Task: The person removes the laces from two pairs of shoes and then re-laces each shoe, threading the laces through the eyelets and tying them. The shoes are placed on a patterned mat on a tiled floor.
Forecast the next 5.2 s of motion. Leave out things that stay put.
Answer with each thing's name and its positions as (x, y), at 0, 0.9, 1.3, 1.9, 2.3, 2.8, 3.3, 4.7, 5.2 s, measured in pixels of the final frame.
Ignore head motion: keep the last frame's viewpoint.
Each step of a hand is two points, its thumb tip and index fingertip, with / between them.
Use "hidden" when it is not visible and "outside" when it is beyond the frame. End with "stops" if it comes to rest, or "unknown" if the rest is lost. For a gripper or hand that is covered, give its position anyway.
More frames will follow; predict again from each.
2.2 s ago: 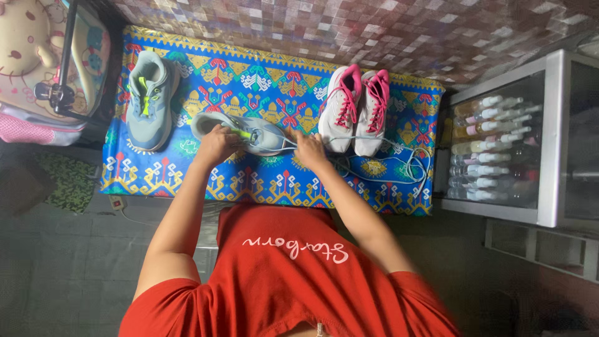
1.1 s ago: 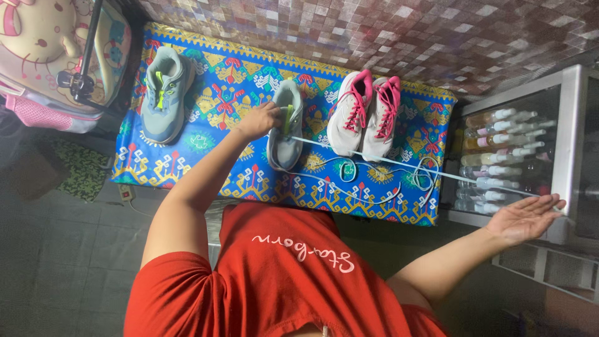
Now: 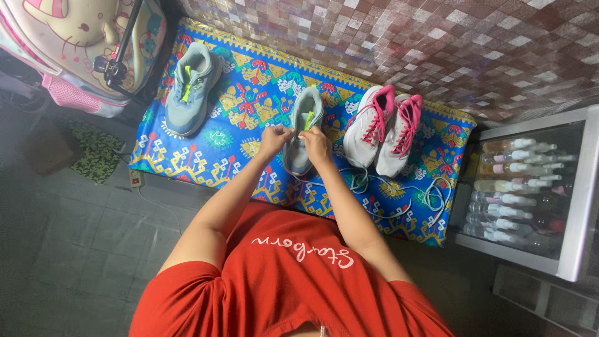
light blue-gray shoelace: (297, 137) (270, 133) (185, 144) (204, 127) (293, 141) (268, 141) (269, 143) (329, 141) (304, 131)
left hand: (293, 130)/(290, 136) (210, 116)/(215, 119) (29, 134)/(37, 138) (89, 71)/(75, 60) (305, 133)/(307, 132) (307, 133)/(304, 128) (308, 133)/(307, 129) (306, 125)/(290, 121) (298, 123)/(292, 125)
right hand: (301, 137)/(300, 135) (312, 137)/(303, 131) (311, 135)/(310, 134) (305, 133)/(309, 132) (310, 133)/(311, 136) (313, 133)/(312, 134) (315, 135)/(314, 134) (359, 118)/(358, 113) (305, 120)/(304, 118)

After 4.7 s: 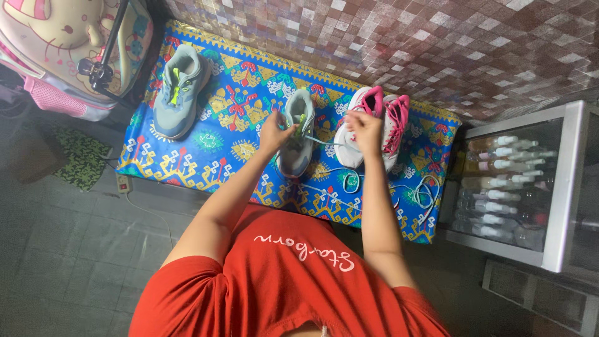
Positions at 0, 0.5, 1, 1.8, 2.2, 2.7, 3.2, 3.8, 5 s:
light blue-gray shoelace: (320, 141) (296, 132) (295, 135) (295, 138) (289, 131) (254, 126) (216, 129) (266, 113) (296, 139)
left hand: (298, 126)/(281, 122) (290, 125)/(284, 126) (285, 123)/(283, 126) (285, 129)/(284, 125) (283, 129)/(283, 126) (163, 120)/(165, 126) (109, 107)/(108, 112) (301, 124)/(299, 123) (301, 123)/(303, 121)
right hand: (350, 118)/(349, 113) (296, 121)/(295, 119) (295, 125)/(296, 123) (292, 124)/(294, 118) (290, 122)/(292, 115) (302, 117)/(302, 116) (301, 119)/(306, 119) (307, 120)/(310, 114) (312, 127)/(313, 127)

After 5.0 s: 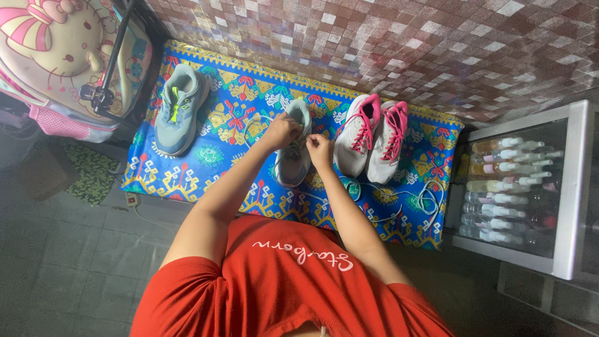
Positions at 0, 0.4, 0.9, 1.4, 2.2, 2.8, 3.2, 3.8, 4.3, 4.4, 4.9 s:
gray sneaker with neon tongue: (294, 145) (293, 145) (293, 145) (303, 151) (303, 153) (303, 149) (303, 147) (305, 148) stops
light blue-gray shoelace: (293, 150) (296, 149) (304, 141) (337, 143) (338, 163) (319, 183) (305, 157) (305, 174) (335, 188) (342, 192) (332, 201)
left hand: (297, 134)/(299, 132) (301, 132)/(302, 132) (306, 130)/(305, 126) (314, 139)/(316, 132) (301, 142)/(299, 128) (316, 182)/(312, 181) (298, 136)/(306, 125) (289, 163)/(279, 159) (284, 166)/(284, 171) (285, 168)/(287, 173) (310, 168)/(309, 151)
right hand: (308, 138)/(310, 137) (310, 137)/(311, 136) (312, 135)/(312, 135) (392, 147)/(390, 145) (407, 169)/(412, 171) (318, 189)/(323, 190) (316, 148)/(315, 130) (305, 176)/(305, 183) (410, 188)/(410, 193) (438, 198)/(436, 202) (385, 156)/(375, 163)

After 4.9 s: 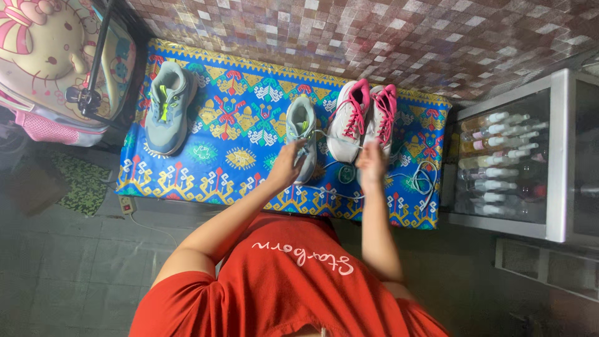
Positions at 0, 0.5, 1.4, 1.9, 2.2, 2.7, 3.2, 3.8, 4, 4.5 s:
light blue-gray shoelace: (328, 191) (301, 145) (301, 146) (302, 147) (313, 149) (371, 165) (325, 150) (326, 140) (326, 143) (315, 136)
left hand: (304, 159)/(302, 142) (296, 148)/(291, 147) (297, 147)/(294, 148) (300, 149)/(298, 147) (302, 145)/(302, 131) (288, 139)/(302, 126) (290, 142)/(300, 124) (289, 137)/(295, 131) (290, 140)/(292, 126) (290, 145)/(289, 141)
right hand: (377, 142)/(368, 150) (308, 142)/(312, 142) (302, 145)/(302, 146) (305, 147)/(303, 147) (328, 149)/(325, 149) (493, 185)/(482, 184) (359, 132)/(360, 127) (301, 140)/(300, 138) (295, 139)/(295, 138) (294, 138)/(295, 140)

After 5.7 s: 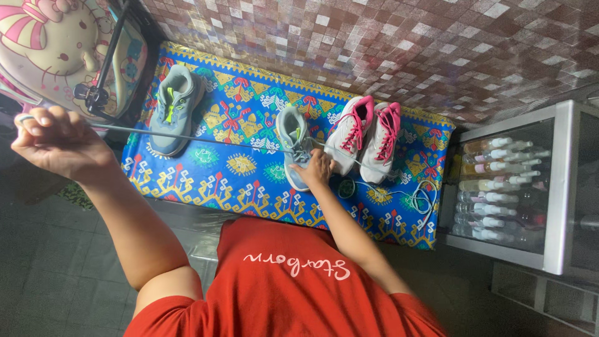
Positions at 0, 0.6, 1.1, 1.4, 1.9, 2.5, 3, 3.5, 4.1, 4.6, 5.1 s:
light blue-gray shoelace: (211, 140) (279, 152) (293, 146) (295, 151) (296, 156) (298, 153) (299, 154) (302, 149) (305, 148) (314, 147) (368, 170)
left hand: (19, 126)/(41, 135) (281, 127)/(281, 117) (293, 144)/(294, 139) (293, 143)/(295, 142) (299, 142)/(300, 140) (296, 140)/(298, 137) (297, 139)/(298, 136) (298, 139)/(298, 136) (297, 138)/(295, 138) (293, 137)/(296, 132) (286, 134)/(291, 130)
right hand: (291, 165)/(313, 150) (297, 145)/(308, 144) (298, 143)/(307, 143) (305, 142)/(308, 142) (310, 143)/(308, 144) (303, 146)/(305, 143) (303, 145)/(306, 143) (307, 145)/(305, 141) (307, 145)/(306, 145) (325, 146)/(323, 147) (477, 202)/(470, 200)

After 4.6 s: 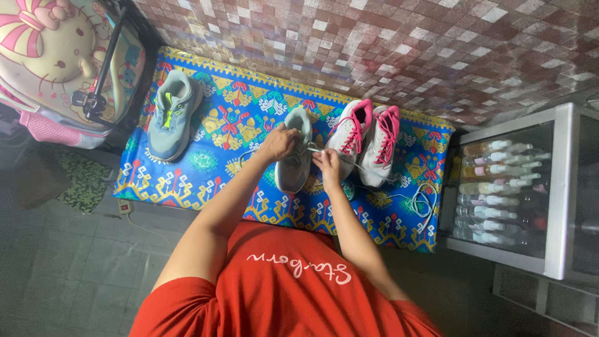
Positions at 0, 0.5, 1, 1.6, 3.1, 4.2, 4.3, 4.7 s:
light blue-gray shoelace: (314, 150) (368, 173) (303, 145) (297, 149) (248, 138) (299, 139) stops
left hand: (292, 140)/(296, 135) (286, 138)/(291, 133) (284, 143)/(293, 133) (288, 146)/(290, 132) (174, 133)/(181, 134) (314, 120)/(324, 121) (309, 116)/(321, 121) (310, 129)/(316, 121)
right hand: (325, 149)/(323, 150) (477, 205)/(470, 202) (306, 138)/(304, 130) (297, 138)/(296, 130) (289, 140)/(300, 121) (305, 140)/(304, 134) (307, 143)/(311, 127) (326, 120)/(326, 122)

